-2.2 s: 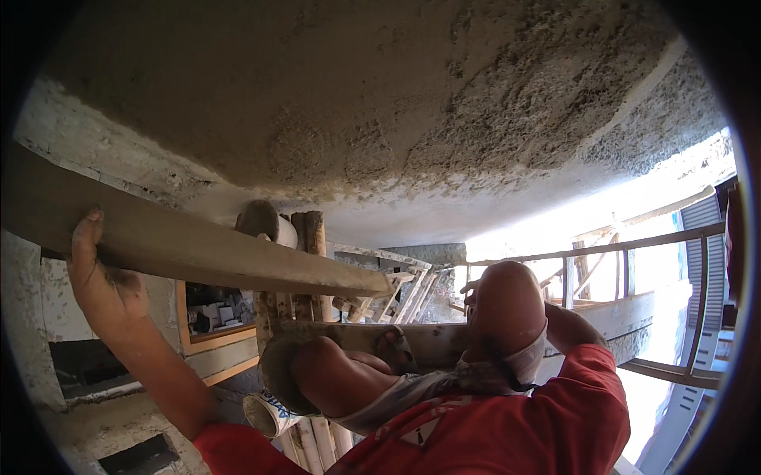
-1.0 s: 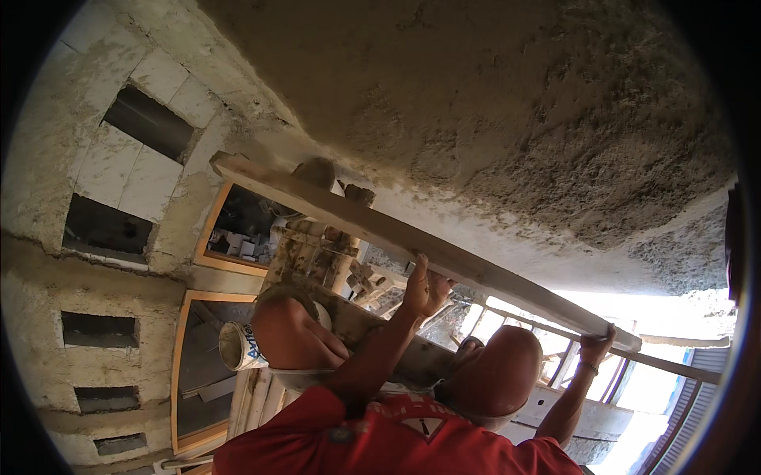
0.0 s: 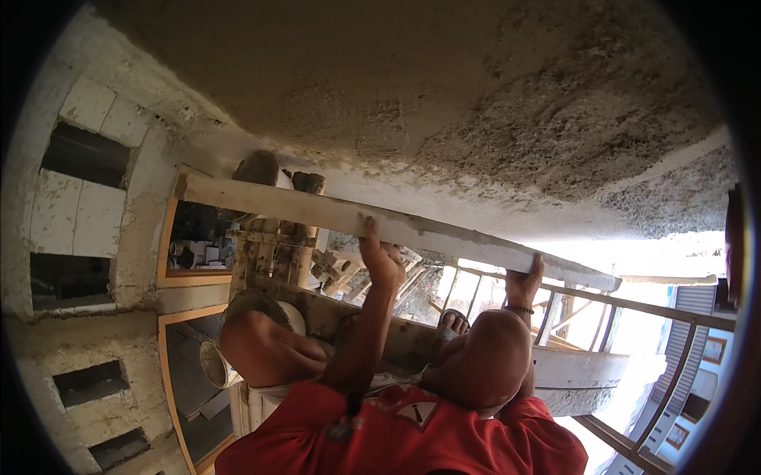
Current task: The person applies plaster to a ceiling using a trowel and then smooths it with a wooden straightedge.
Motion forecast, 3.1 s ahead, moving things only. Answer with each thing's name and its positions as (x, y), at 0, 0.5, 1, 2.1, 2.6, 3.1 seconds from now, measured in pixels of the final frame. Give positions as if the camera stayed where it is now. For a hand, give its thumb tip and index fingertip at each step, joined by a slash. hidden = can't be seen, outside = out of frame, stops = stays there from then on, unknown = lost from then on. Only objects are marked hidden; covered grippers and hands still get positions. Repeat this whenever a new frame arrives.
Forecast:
long wooden straightedge: (410, 232) (453, 221) (507, 226) (529, 217) (560, 224) (532, 217)
left hand: (366, 226)/(374, 213) (400, 217)/(403, 207) (479, 219)/(477, 218) (473, 210)/(473, 210) (500, 222)/(501, 222) (468, 209)/(470, 209)
right hand: (538, 253)/(532, 245) (555, 226)/(545, 216) (581, 241)/(592, 231) (567, 231)/(579, 221) (599, 228)/(599, 222) (571, 224)/(570, 222)

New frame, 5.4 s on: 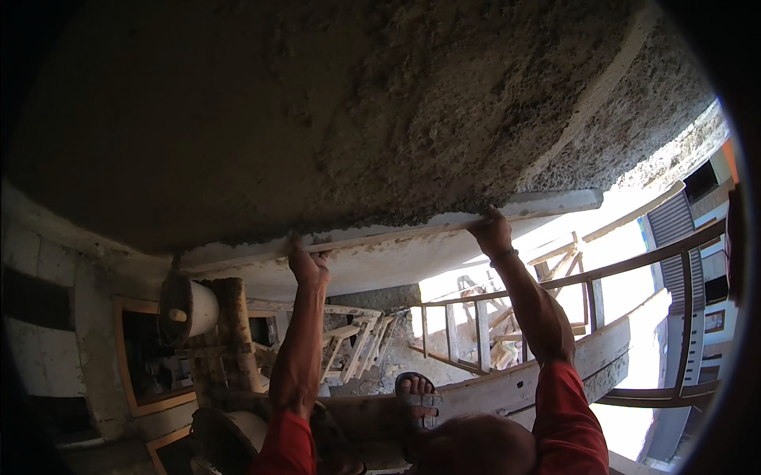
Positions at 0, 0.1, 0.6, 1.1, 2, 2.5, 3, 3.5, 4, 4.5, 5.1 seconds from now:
long wooden straightedge: (390, 233) (395, 232) (393, 229) (415, 209) (387, 197) (348, 254) (259, 421) hidden outside hidden hidden
left hand: (293, 233)/(300, 229) (300, 229)/(305, 225) (279, 227)/(288, 223) (297, 204)/(307, 199) (277, 206)/(300, 200) (233, 301)/(252, 273) (135, 428)/(143, 405) outside/(141, 469) outside outside outside
right hand: (469, 222)/(477, 215) (483, 221)/(490, 214) (467, 216)/(477, 206) (511, 199)/(520, 188) (585, 195)/(592, 182) (616, 180)/(611, 160) (700, 248)/(712, 177) unknown

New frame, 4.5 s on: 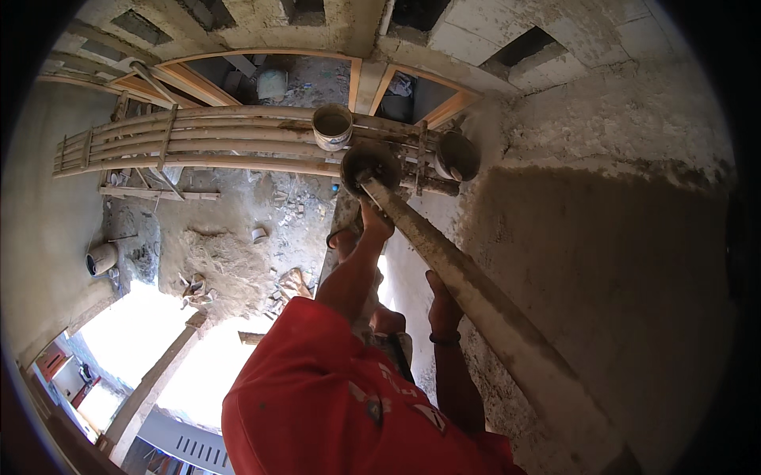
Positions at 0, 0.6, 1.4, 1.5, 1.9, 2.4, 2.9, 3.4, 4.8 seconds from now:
long wooden straightedge: (434, 247) (468, 309) (462, 294) (462, 293) (440, 292) (441, 304) (452, 290) (478, 273) (477, 300)
left hand: (361, 195)/(384, 192) (419, 226)/(428, 230) (472, 220)/(470, 219) (475, 229)/(473, 227) (453, 266)/(452, 266) (450, 280)/(449, 280) (462, 271)/(464, 266) (499, 229)/(499, 230) (501, 229)/(502, 229)
right hand: (432, 273)/(452, 256) (519, 430)/(532, 410) (436, 374)/(440, 375) (432, 372)/(435, 374) (417, 358)/(424, 361) (427, 360)/(429, 364) (430, 345)/(436, 352) (458, 318)/(460, 324) (463, 339)/(460, 335)

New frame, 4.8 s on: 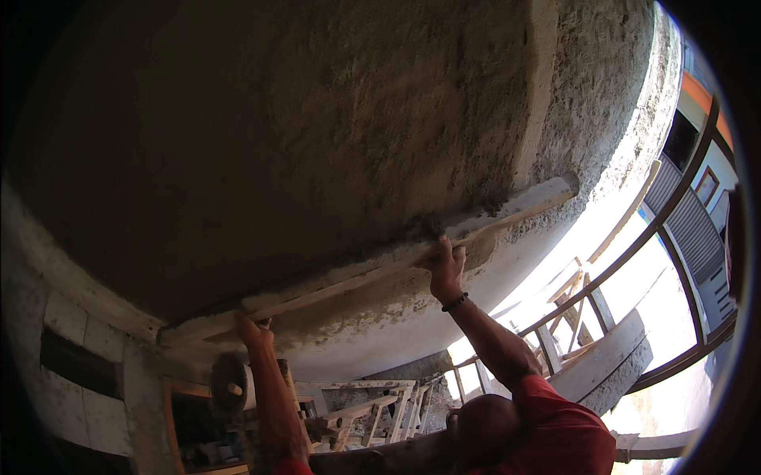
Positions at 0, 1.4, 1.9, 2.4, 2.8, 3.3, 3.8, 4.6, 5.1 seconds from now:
long wooden straightedge: (363, 268) (370, 174) (353, 243) (346, 162) (316, 131) (329, 192) (328, 259) (326, 372) outside
left hand: (239, 305)/(244, 300) (225, 222)/(236, 221) (209, 285)/(219, 281) (195, 222)/(208, 220) (180, 179)/(193, 185) (171, 249)/(186, 253) (185, 298)/(192, 292) (196, 410)/(207, 401) outside
right hand: (444, 237)/(444, 245) (521, 110)/(506, 118) (441, 201)/(437, 211) (497, 86)/(494, 98) (515, 58)/(499, 68) (445, 128)/(443, 147) (433, 210)/(422, 224) (491, 324)/(496, 306) (582, 394)/(562, 359)

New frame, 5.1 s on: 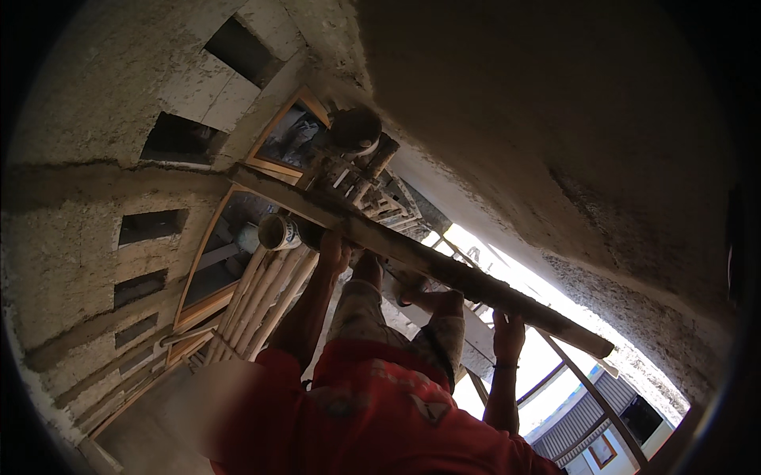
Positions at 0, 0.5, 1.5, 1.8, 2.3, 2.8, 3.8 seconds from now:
long wooden straightedge: (416, 255) (362, 293) (234, 360) (211, 350) (193, 323) (181, 326) (201, 299)
left hand: (339, 222)/(346, 216) (277, 276)/(280, 270) (186, 451)/(181, 440) (168, 414)/(164, 401) (201, 308)/(189, 309) (199, 320)/(197, 311) (215, 293)/(204, 286)
right hand: (500, 312)/(505, 304) (446, 336)/(449, 324) (262, 316)/(260, 324) (271, 283)/(272, 290) (414, 225)/(415, 224) (354, 280)/(345, 256) (282, 232)/(286, 226)

